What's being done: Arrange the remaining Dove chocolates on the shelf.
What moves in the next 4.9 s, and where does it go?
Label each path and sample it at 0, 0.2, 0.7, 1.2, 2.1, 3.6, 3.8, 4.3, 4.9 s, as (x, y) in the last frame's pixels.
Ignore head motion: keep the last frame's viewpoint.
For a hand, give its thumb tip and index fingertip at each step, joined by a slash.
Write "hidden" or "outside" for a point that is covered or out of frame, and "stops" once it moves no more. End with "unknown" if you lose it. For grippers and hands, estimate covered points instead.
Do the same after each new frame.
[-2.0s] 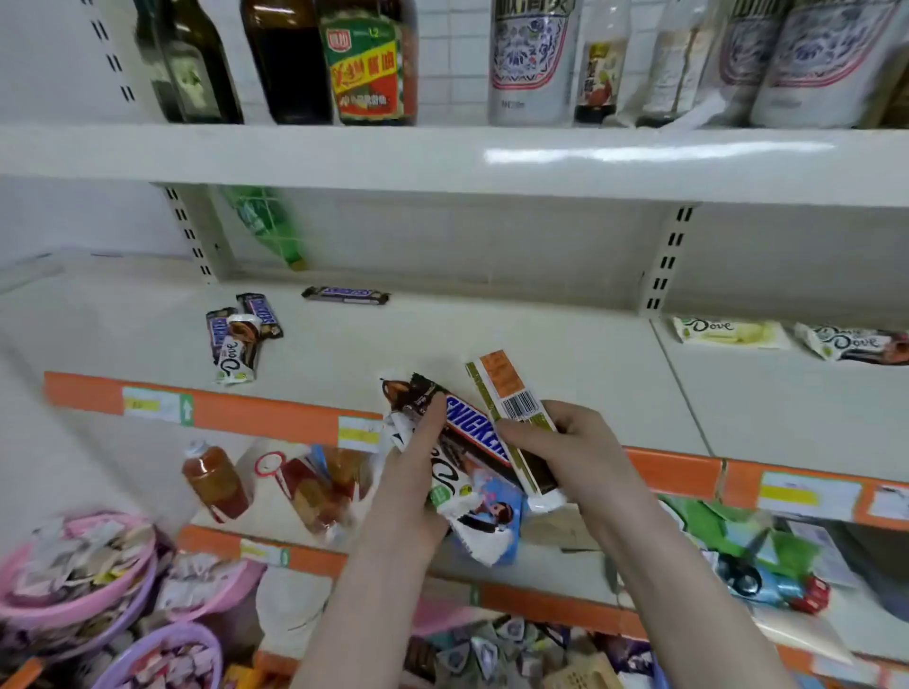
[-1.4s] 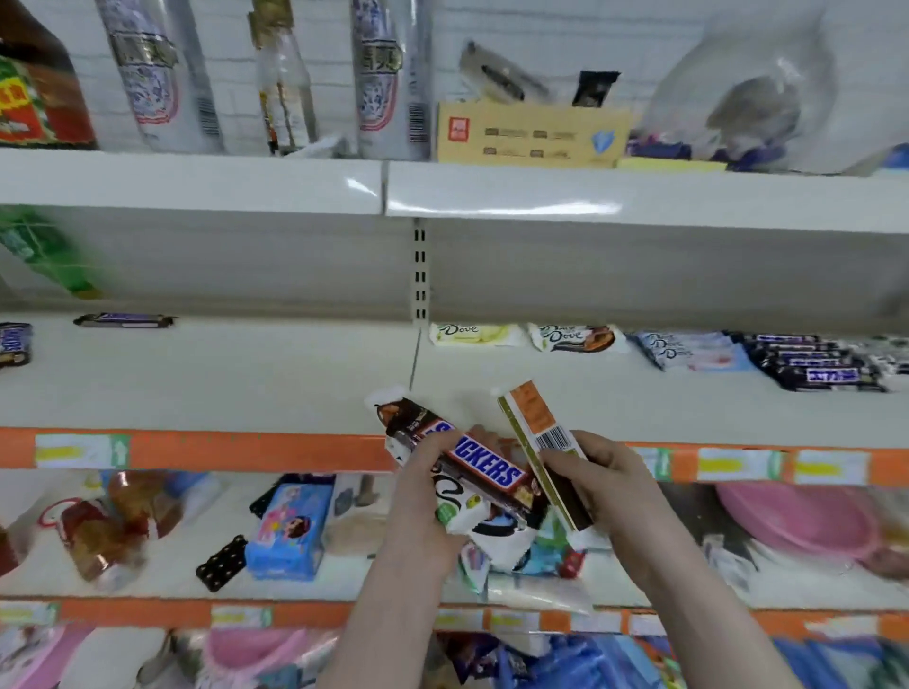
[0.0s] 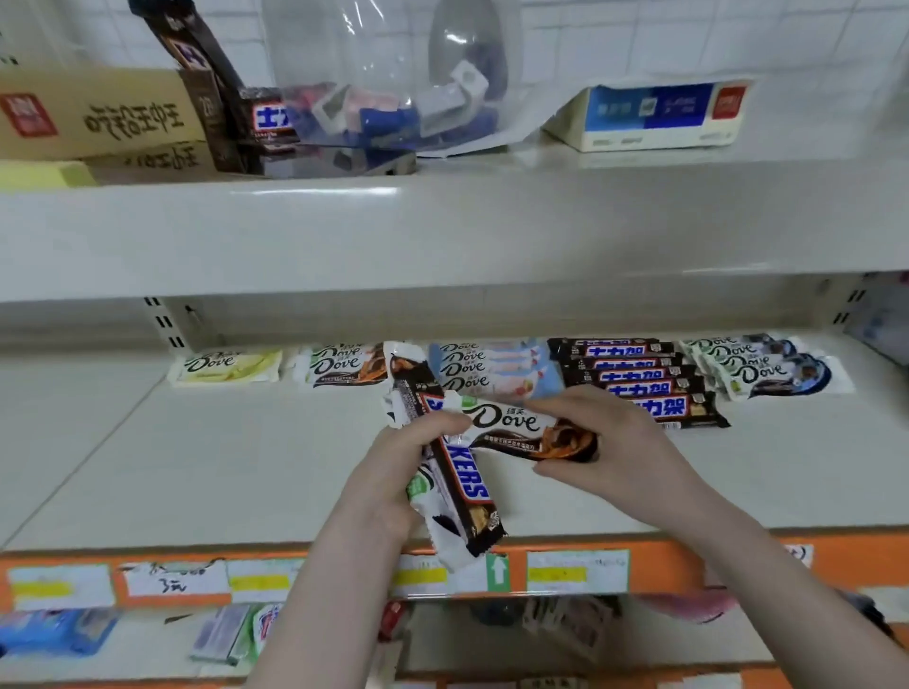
white and brown Dove bar: (521, 428) (482, 433) (347, 396) (346, 379) stops
Snickers bar: (452, 462) (416, 478) (288, 440) (306, 449) (305, 443) (467, 434) (533, 436) (623, 432) (608, 418)
white and brown Dove bar: (423, 455) (379, 477) (225, 465) (220, 465) (227, 457) (344, 461) (435, 462) (554, 470) (563, 472)
white and blue Dove bar: (440, 519) (408, 542) (257, 491) (247, 497) (260, 491) (380, 518) (480, 527) (598, 536) (603, 527)
left hand: (476, 429)/(471, 429) (431, 438)/(430, 444) (247, 400)/(241, 417) (235, 413)/(241, 419) (189, 398)/(232, 409) (387, 430)/(390, 425) (486, 433)/(493, 429) (578, 433)/(583, 447) (585, 437)/(586, 446)
right hand: (532, 468)/(513, 400) (500, 465)/(483, 405) (367, 416)/(359, 375) (363, 394)/(357, 362) (362, 390)/(357, 361) (445, 485)/(432, 429) (558, 485)/(541, 432) (702, 452)/(679, 409) (693, 435)/(669, 395)

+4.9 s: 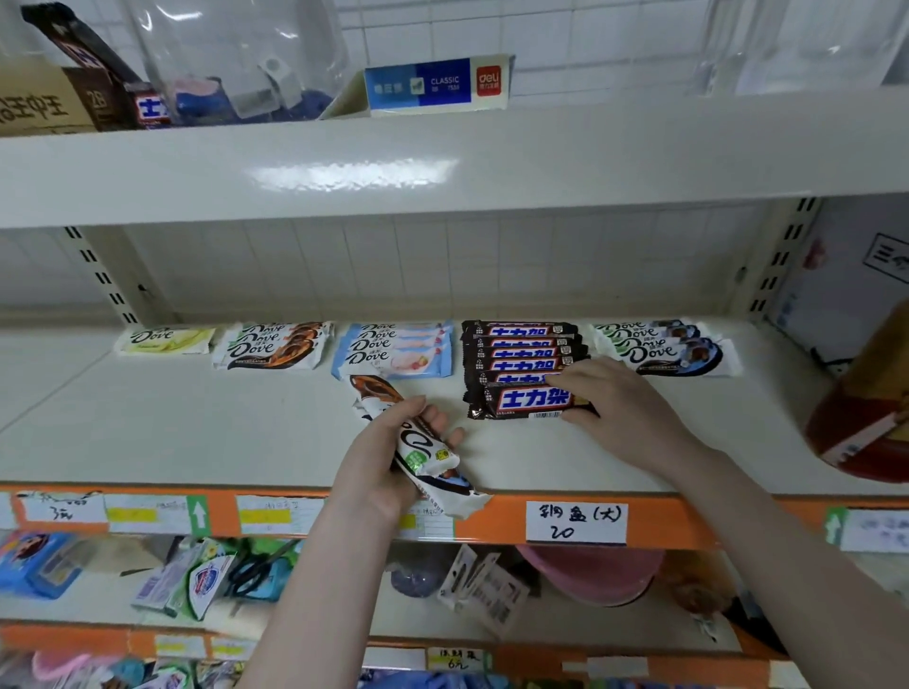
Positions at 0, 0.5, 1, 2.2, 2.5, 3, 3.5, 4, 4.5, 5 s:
white and brown Dove bar: (406, 429) (403, 426) (422, 415) (217, 398) (167, 385) (198, 386) (257, 374) (276, 362) (283, 361) (257, 361)
white and blue Dove bar: (438, 480) (437, 477) (443, 463) (88, 439) outside (39, 423) (65, 427) (58, 425) (65, 425) (90, 417)
left hand: (435, 399)/(428, 405) (388, 379)/(417, 397) (411, 374)/(433, 379) (202, 385)/(210, 374) (121, 403)/(144, 377) (132, 380)/(154, 372) (139, 383)/(132, 387) (131, 381)/(127, 381) (124, 378)/(128, 380) (140, 402)/(147, 381)
right hand: (560, 407)/(544, 369) (561, 405)/(547, 367) (490, 419)/(480, 389) (194, 322)/(170, 313) (171, 322)/(179, 316) (176, 406)/(171, 361) (254, 387)/(249, 358) (283, 379)/(276, 345) (291, 377)/(285, 347) (271, 364)/(271, 342)

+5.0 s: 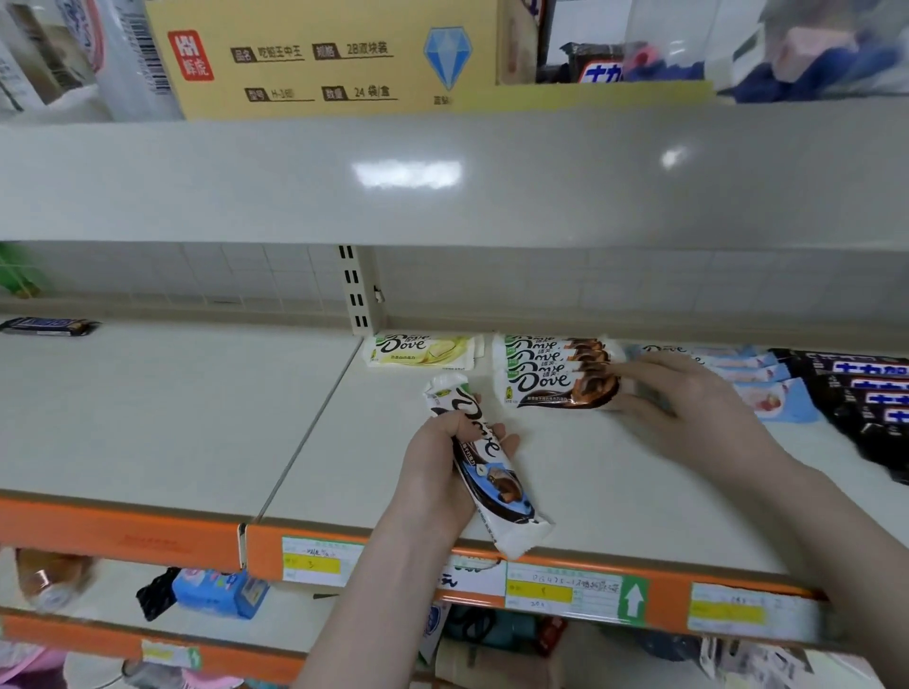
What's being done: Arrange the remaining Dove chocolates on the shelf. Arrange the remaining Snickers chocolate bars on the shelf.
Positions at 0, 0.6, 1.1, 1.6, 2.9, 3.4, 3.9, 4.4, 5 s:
white and blue Dove bar: (486, 463) outside outside outside outside outside outside hidden hidden
left hand: (479, 436)/(489, 412) outside outside outside outside outside outside (419, 642)/(343, 554) outside
right hand: (618, 397)/(610, 370) outside outside outside outside outside outside (565, 582)/(566, 508) (72, 456)/(94, 418)

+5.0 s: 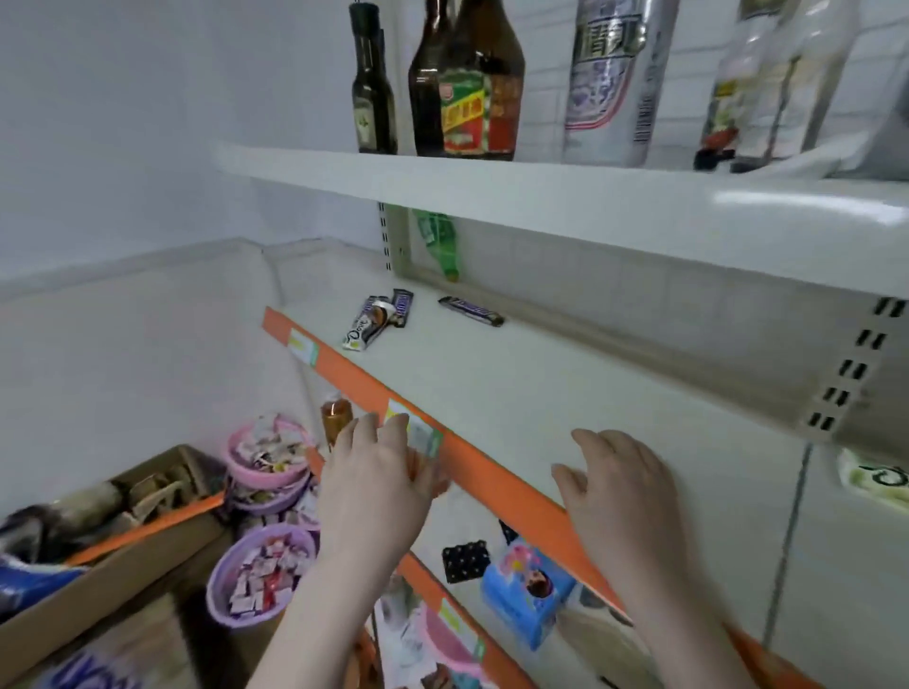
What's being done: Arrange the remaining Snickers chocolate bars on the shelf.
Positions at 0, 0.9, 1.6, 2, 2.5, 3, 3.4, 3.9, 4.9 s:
white and brown Dove bar: (366, 325) (373, 332) (357, 318) (343, 309) (338, 305) (346, 310) (427, 346) (674, 526) hidden
Snickers bar: (365, 311) (356, 295) (344, 289) (329, 278) (320, 274) (322, 284) (402, 316) (660, 477) hidden
Snickers bar: (401, 307) (401, 307) (401, 307) (395, 309) (397, 302) (399, 306) (458, 330) (706, 497) outside
Snickers bar: (470, 310) (469, 310) (457, 323) (411, 307) (399, 325) (414, 333) (475, 356) (811, 568) hidden
left hand: (435, 449)/(405, 407) (391, 321)/(362, 311) (365, 298)/(357, 308) (353, 288)/(350, 292) (345, 281)/(345, 284) (357, 288)/(359, 295) (438, 310)/(459, 325) (722, 473)/(749, 491) unknown
right hand: (559, 457)/(569, 425) (448, 304)/(457, 302) (434, 310)/(453, 310) (392, 288)/(403, 292) (381, 309)/(395, 311) (401, 304)/(404, 312) (465, 318)/(467, 321) (802, 491)/(804, 499) unknown

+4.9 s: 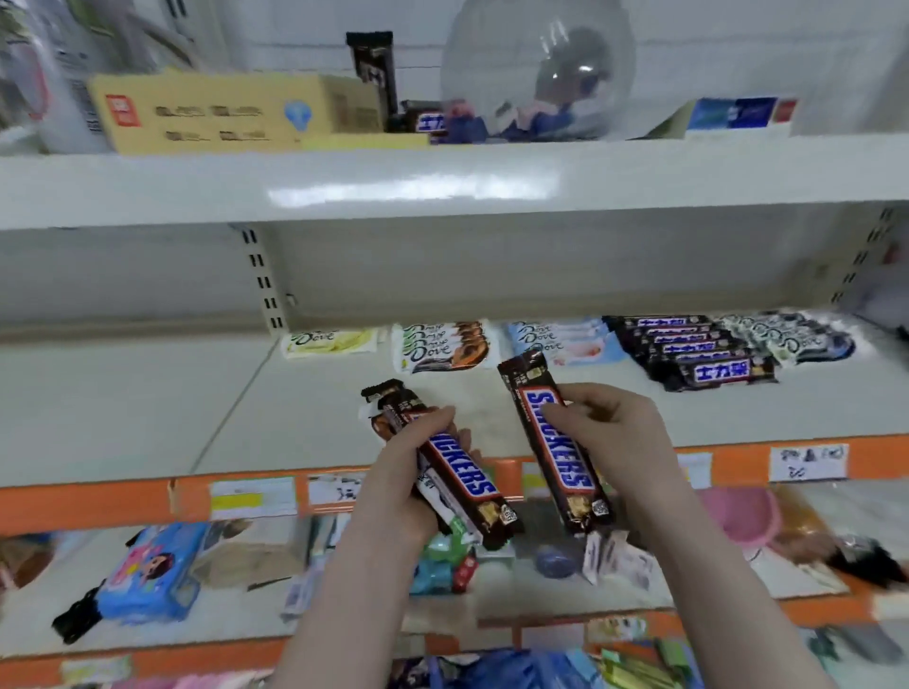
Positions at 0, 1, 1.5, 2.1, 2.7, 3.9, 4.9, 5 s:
white and brown Dove bar: (426, 483) (664, 411) (682, 406) (662, 411) (679, 384) (696, 397) (683, 410) (689, 409)
Snickers bar: (405, 433) (653, 367) (676, 359) (637, 375) (675, 395) (667, 381) (661, 398) (667, 397)
Snickers bar: (454, 469) (677, 416) (693, 420) (661, 405) (674, 384) (716, 368) (719, 397) (722, 398)
Snickers bar: (555, 443) (732, 379) (761, 388) (715, 386) (768, 362) hidden (723, 377) (723, 377)
left hand: (465, 421)/(457, 425) (722, 383)/(697, 383) (740, 395)/(724, 381) (687, 366)/(671, 371) (676, 332)/(684, 340) (727, 347)/(696, 357) (677, 380)/(704, 376) (678, 380)/(709, 373)
right hand: (543, 410)/(543, 402) (750, 378)/(739, 370) (788, 404)/(751, 371) (737, 396)/(718, 366) (792, 367)/(737, 356) (772, 366)/(777, 342) (768, 392)/(745, 369) (769, 391)/(745, 369)

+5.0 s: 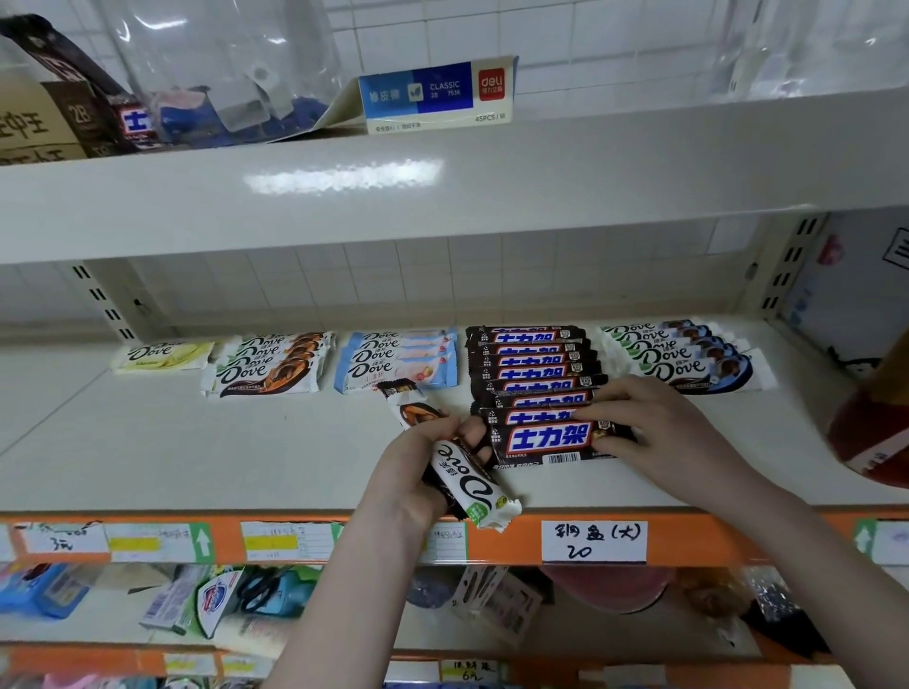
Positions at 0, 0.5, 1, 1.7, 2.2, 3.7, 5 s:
white and brown Dove bar: (456, 463) (457, 453) (481, 446) (421, 467) (139, 435) (197, 387) (255, 399)
Snickers bar: (432, 448) (437, 456) (436, 435) (371, 454) (124, 451) (110, 439) (503, 486)
left hand: (467, 423)/(477, 422) (438, 386)/(451, 405) (458, 386)/(480, 386) (432, 450)/(427, 433) (173, 445)/(181, 409) (136, 405)/(130, 405) (523, 474)/(528, 481)
right hand: (590, 438)/(568, 408) (579, 432)/(563, 399) (517, 480)/(512, 430) (457, 390)/(443, 368) (245, 381)/(230, 372) (293, 401)/(281, 372) (574, 433)/(571, 427)

